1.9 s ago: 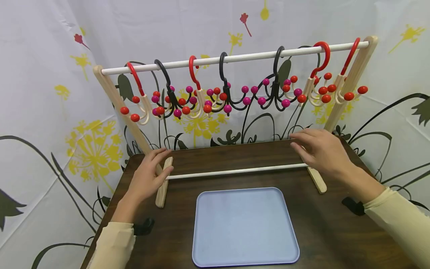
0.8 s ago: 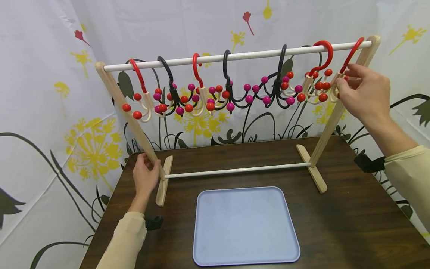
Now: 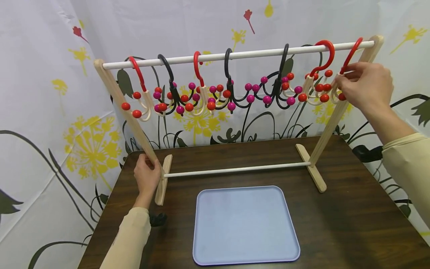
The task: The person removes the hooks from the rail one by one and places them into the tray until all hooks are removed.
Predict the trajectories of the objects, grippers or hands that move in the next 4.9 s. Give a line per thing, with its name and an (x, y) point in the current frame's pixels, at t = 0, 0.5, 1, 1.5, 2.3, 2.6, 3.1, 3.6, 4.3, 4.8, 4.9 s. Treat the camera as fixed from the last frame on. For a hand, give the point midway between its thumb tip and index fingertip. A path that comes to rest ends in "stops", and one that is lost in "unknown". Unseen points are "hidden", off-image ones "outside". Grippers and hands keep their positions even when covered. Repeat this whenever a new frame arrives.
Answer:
red and cream hook with red balls: (337, 81) (339, 72) (346, 79) (345, 115) (280, 188) (272, 193) stops
right hand: (332, 71) (332, 63) (339, 73) (338, 111) (271, 185) (264, 190) (261, 191) (264, 191) (285, 158) (313, 92) (310, 83)

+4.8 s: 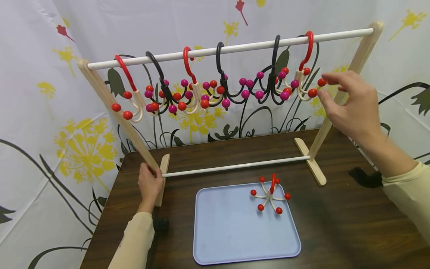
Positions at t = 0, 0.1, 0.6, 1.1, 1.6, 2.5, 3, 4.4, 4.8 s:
red and cream hook with red balls: (300, 76) (300, 76) (297, 76) (300, 75) (305, 73) (333, 81) (313, 158) (276, 213) (274, 214)
right hand: (310, 85) (307, 76) (287, 75) (289, 74) (294, 70) (322, 80) (303, 156) (267, 211) (264, 212)

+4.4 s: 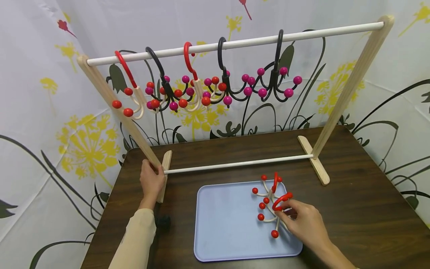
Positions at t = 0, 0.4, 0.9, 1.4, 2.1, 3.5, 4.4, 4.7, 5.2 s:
black hook with magenta balls: (274, 77) (274, 77) (274, 77) (274, 77) (274, 77) (278, 73) (311, 115) (304, 173) (291, 235)
right hand: (268, 210) (266, 211) (271, 212) (284, 177) (271, 76) (266, 77) (295, 121) (290, 176) (278, 233)

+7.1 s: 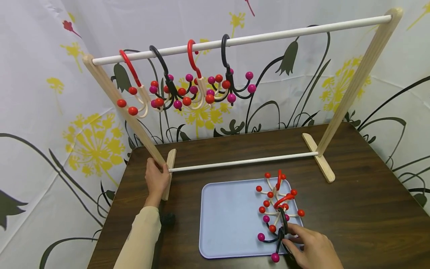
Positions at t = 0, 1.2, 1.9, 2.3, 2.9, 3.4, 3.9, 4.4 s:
black hook with magenta balls: (229, 77) (229, 77) (229, 77) (228, 78) (234, 77) (236, 76) stops
right hand: (273, 235) (265, 133) (236, 81) (221, 81) (224, 83) (226, 81) stops

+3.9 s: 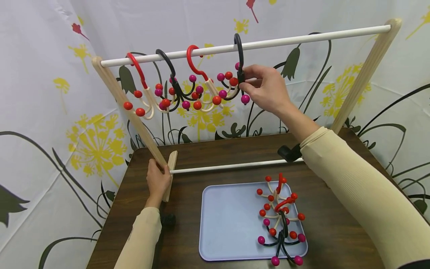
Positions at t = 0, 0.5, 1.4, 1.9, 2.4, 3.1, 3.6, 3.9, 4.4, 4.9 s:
black hook with magenta balls: (241, 77) (241, 79) (239, 99) (247, 118) (246, 159) (245, 189) (247, 189) (252, 192) stops
right hand: (231, 81) (232, 84) (230, 103) (236, 119) (236, 160) (235, 190) (236, 191) (240, 193) (243, 192) (247, 186)

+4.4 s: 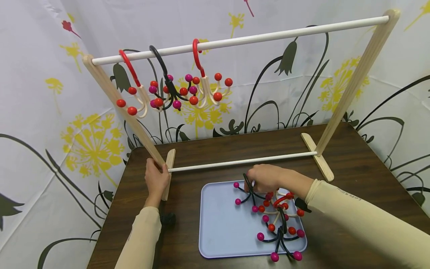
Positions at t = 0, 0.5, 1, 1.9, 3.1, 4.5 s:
red and cream hook with red balls: (205, 82) (205, 82) (205, 82) (205, 82) (215, 81) (238, 154)
right hand: (241, 190) (245, 184) (244, 161) (206, 82) (205, 85) (227, 157)

